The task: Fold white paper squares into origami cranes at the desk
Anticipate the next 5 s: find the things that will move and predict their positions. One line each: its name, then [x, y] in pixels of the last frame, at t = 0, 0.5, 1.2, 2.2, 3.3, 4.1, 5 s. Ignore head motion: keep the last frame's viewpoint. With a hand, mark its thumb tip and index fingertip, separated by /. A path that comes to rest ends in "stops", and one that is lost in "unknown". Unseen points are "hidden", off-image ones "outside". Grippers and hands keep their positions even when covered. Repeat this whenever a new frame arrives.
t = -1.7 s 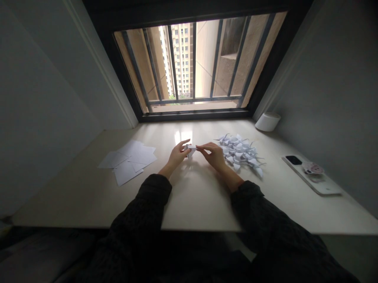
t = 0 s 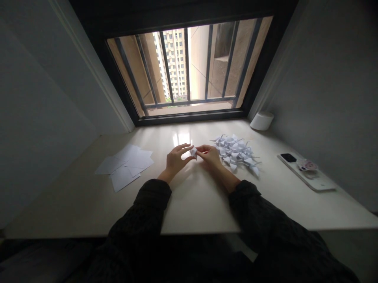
left hand: [195, 157]/[194, 147] [192, 153]/[192, 149] [193, 156]/[193, 150] [194, 155]/[184, 138] [190, 151]/[191, 149] [190, 151]/[191, 149] [188, 148]/[188, 146]

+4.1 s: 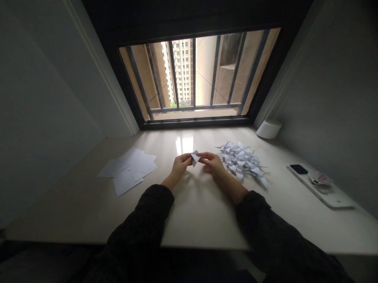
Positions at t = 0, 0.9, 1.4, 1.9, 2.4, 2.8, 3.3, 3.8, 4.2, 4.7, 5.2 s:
left hand: [195, 157]/[196, 155] [193, 154]/[193, 151] [197, 157]/[195, 152] [197, 159]/[197, 159] [196, 157]/[196, 158] [195, 155]/[194, 157] [193, 154]/[193, 155] [191, 152]/[193, 153] [190, 152]/[192, 153] [189, 151]/[190, 152] [188, 151]/[188, 151]
right hand: [197, 159]/[197, 155] [198, 157]/[196, 153] [200, 154]/[199, 152] [198, 156]/[198, 153] [198, 155]/[196, 151] [198, 155]/[196, 158] [196, 157]/[194, 160] [195, 159]/[195, 162] stops

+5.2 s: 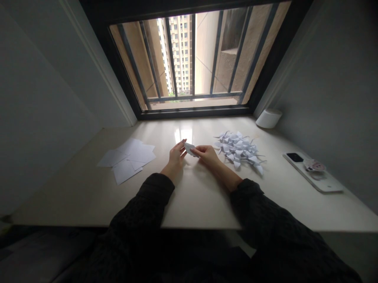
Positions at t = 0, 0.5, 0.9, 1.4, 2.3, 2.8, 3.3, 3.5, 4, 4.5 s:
left hand: [186, 141]/[186, 141] [195, 146]/[195, 147] [191, 144]/[191, 143] [187, 142]/[188, 141] [187, 139]/[189, 140] [185, 139]/[186, 140] [177, 137]/[178, 138] [193, 143]/[193, 143] [189, 141]/[189, 141] [184, 139]/[187, 141]

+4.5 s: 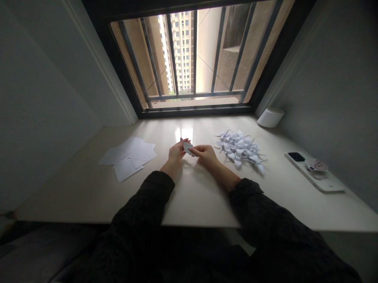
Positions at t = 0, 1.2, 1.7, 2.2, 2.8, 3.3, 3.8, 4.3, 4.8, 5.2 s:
partly folded white origami paper: [188, 148] [191, 147] [196, 140] [191, 144] [192, 143] [191, 144] [189, 143] stops
left hand: [184, 137]/[188, 140] [188, 138]/[189, 141] [192, 140]/[194, 144] [191, 140]/[192, 143] [191, 140]/[192, 143] [190, 140]/[190, 142] [187, 140]/[188, 142] [193, 142]/[189, 133] stops
right hand: [191, 150]/[191, 152] [192, 148]/[191, 151] [200, 142]/[198, 141] [194, 146]/[195, 140] [198, 142]/[196, 143] [193, 149]/[193, 142] [195, 148]/[194, 147] [195, 145]/[196, 145] stops

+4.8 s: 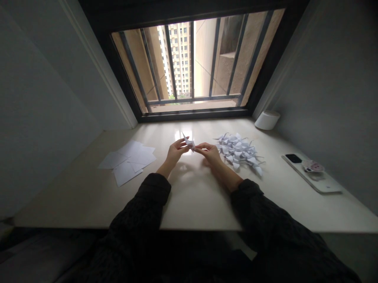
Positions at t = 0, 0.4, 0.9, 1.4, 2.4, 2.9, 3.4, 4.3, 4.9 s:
left hand: [191, 146]/[189, 138] [191, 147]/[189, 138] [190, 148]/[191, 141] [196, 152]/[197, 146] [190, 152]/[191, 144] [192, 153]/[192, 145] [190, 150]/[189, 143] [191, 151]/[191, 148] [191, 150]/[192, 149]

